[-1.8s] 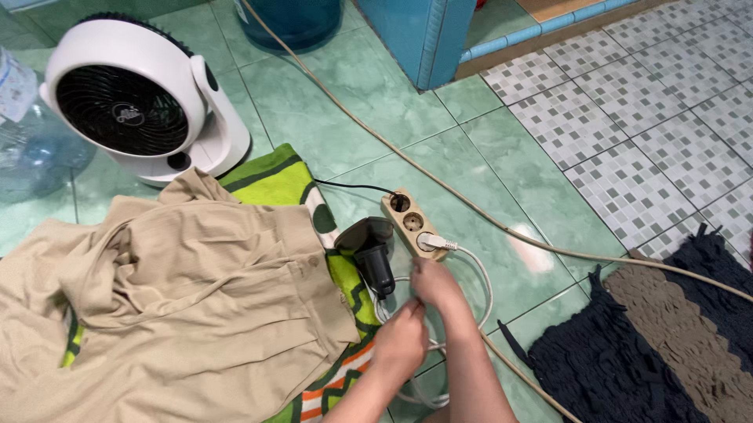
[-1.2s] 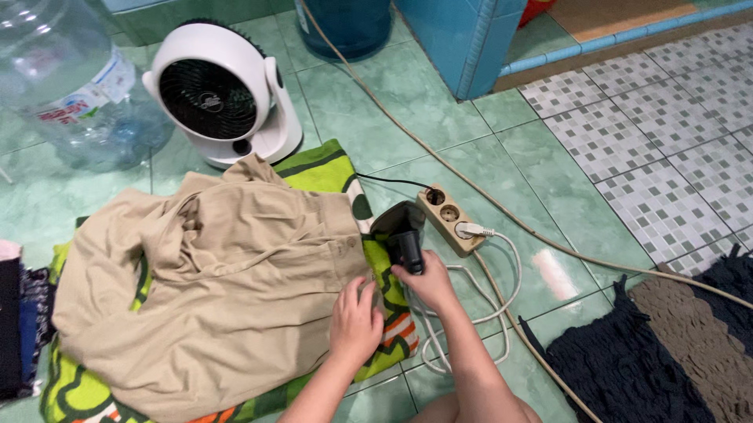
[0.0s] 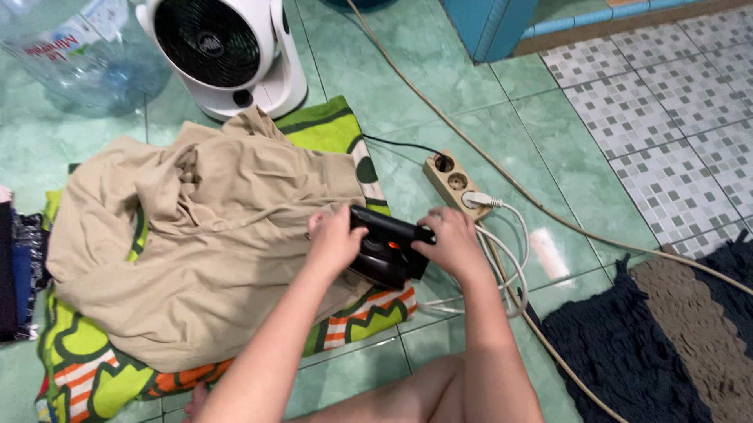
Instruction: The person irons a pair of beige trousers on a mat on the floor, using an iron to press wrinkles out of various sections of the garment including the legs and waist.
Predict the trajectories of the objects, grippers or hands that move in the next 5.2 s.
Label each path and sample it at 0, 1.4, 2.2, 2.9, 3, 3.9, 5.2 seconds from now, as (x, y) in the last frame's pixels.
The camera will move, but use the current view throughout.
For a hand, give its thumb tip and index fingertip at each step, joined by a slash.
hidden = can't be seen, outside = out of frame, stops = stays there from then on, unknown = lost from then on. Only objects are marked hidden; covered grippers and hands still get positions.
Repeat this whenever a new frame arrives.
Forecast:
black clothes iron: (386, 247) (388, 241) (430, 214) (410, 231) stops
beige trousers: (206, 241) (206, 241) (206, 241) (227, 251) (232, 249) (168, 88) (227, 217)
left hand: (364, 228)/(350, 216) (375, 227)/(367, 205) (373, 294)/(358, 254) (325, 312)/(331, 290) (311, 322)/(316, 293) outside (156, 337)/(129, 329)
right hand: (416, 247)/(421, 223) (405, 242)/(407, 207) (452, 232)/(447, 224) (372, 285)/(363, 292) (372, 268)/(369, 264) (326, 78)/(308, 37) (372, 253)/(375, 252)

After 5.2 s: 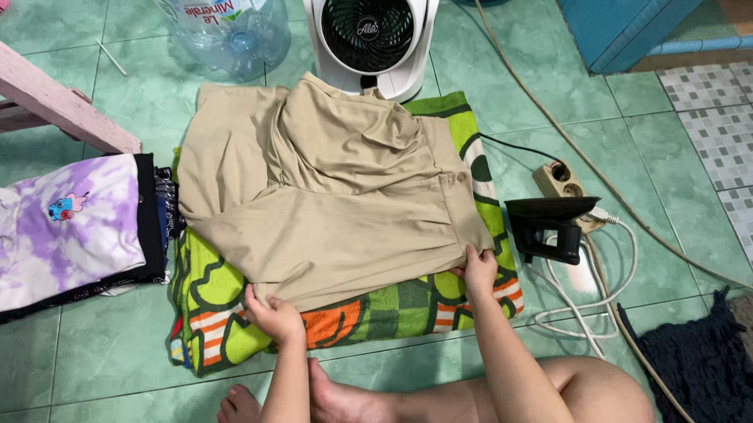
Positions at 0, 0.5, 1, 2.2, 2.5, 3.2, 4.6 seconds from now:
left hand: (269, 297)/(246, 287) (387, 289)/(383, 280) (383, 271)/(376, 263) (383, 264)/(386, 256) (373, 263)/(374, 259) (377, 229)/(374, 225) (355, 236)/(354, 230)
right hand: (469, 245)/(468, 244) (455, 276)/(453, 268) (449, 267)/(449, 254) (447, 260)/(450, 241) (447, 260)/(451, 242) (441, 245)/(439, 228) (442, 242)/(443, 222)

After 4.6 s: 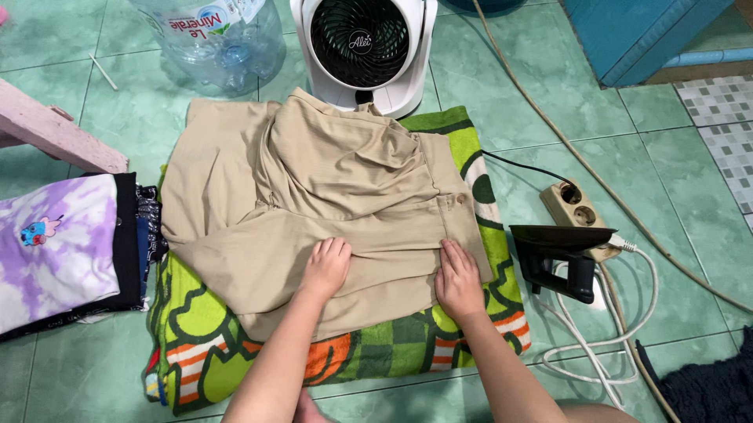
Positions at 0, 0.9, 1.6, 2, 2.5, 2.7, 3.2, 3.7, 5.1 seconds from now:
left hand: (347, 259)/(347, 253) (330, 261)/(329, 255) (362, 260)/(349, 242) (393, 277)/(383, 248) (392, 279)/(381, 248) (391, 279)/(380, 248) (391, 278)/(381, 248) (393, 278)/(381, 250) (327, 258)/(322, 255)
right hand: (440, 269)/(441, 247) (441, 271)/(443, 248) (459, 264)/(468, 249) (472, 257)/(493, 256) (448, 262)/(449, 259) (465, 247)/(465, 243) (473, 226)/(469, 229) (419, 250)/(425, 222) (425, 263)/(433, 233)

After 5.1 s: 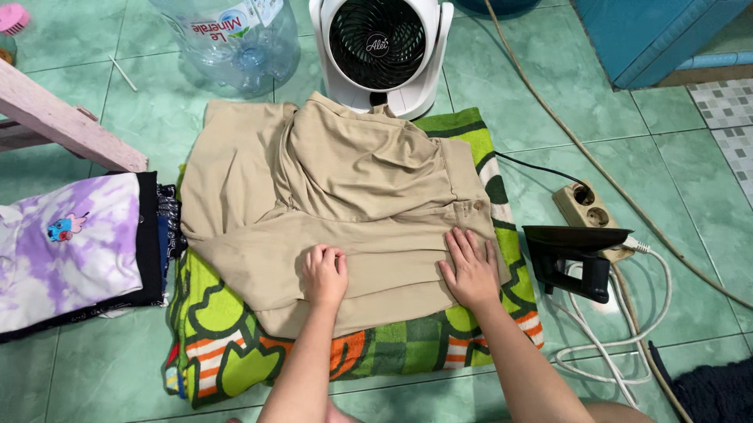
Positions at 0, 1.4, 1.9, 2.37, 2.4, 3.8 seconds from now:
black clothes iron: (572, 257) (572, 257) (567, 253) (586, 236) (583, 238) (481, 259)
left hand: (344, 258)/(340, 255) (403, 279)/(390, 248) (454, 282)/(441, 247) (453, 286)/(440, 252) stops
right hand: (441, 263)/(449, 233) (449, 277)/(459, 244) (549, 289)/(578, 285) (581, 246)/(593, 247) (580, 244)/(594, 246) (471, 231)/(500, 232)

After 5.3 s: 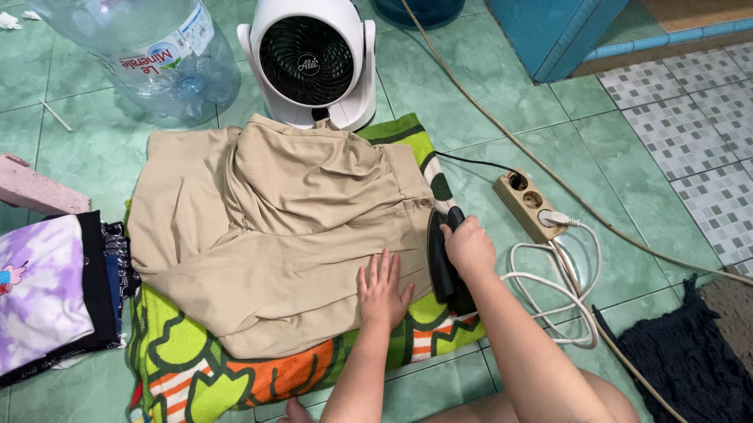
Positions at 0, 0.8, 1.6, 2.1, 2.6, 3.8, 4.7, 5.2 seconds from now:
black clothes iron: (451, 258) (428, 251) (419, 250) (425, 268) (419, 264) (422, 289) (392, 280) (392, 278)
left hand: (411, 286)/(394, 253) (412, 285)/(395, 255) (374, 279)/(353, 252) (370, 281)/(350, 253) (365, 279)/(342, 254) (332, 270)/(335, 262) (353, 279)/(348, 256) (355, 279)/(345, 258)
right hand: (442, 227)/(468, 230) (415, 234)/(441, 225) (406, 231)/(432, 226) (407, 248)/(432, 239) (400, 244)/(426, 236) (405, 269)/(432, 263) (374, 257)/(400, 249) (375, 254)/(401, 246)

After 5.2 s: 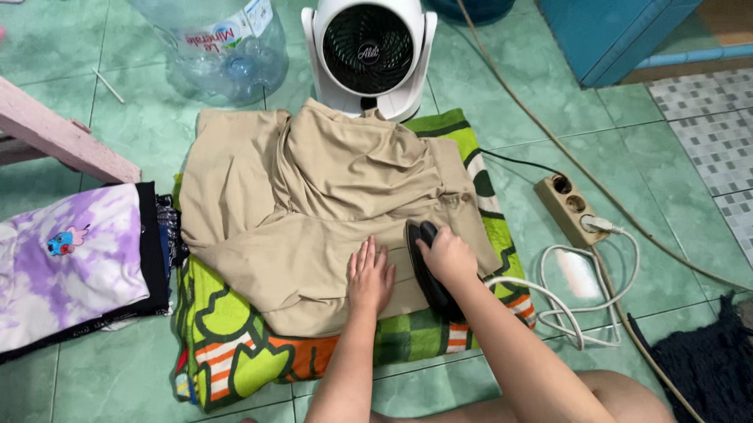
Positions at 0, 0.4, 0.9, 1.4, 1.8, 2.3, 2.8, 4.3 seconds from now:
black clothes iron: (434, 267) (430, 269) (433, 276) (423, 267) (423, 274) (438, 301) (420, 242) (442, 280)
right hand: (417, 242)/(442, 238) (414, 246)/(438, 242) (416, 255)/(441, 251) (407, 243)/(432, 240) (408, 252)/(434, 249) (420, 280)/(445, 272) (401, 227)/(424, 216) (418, 255)/(443, 233)

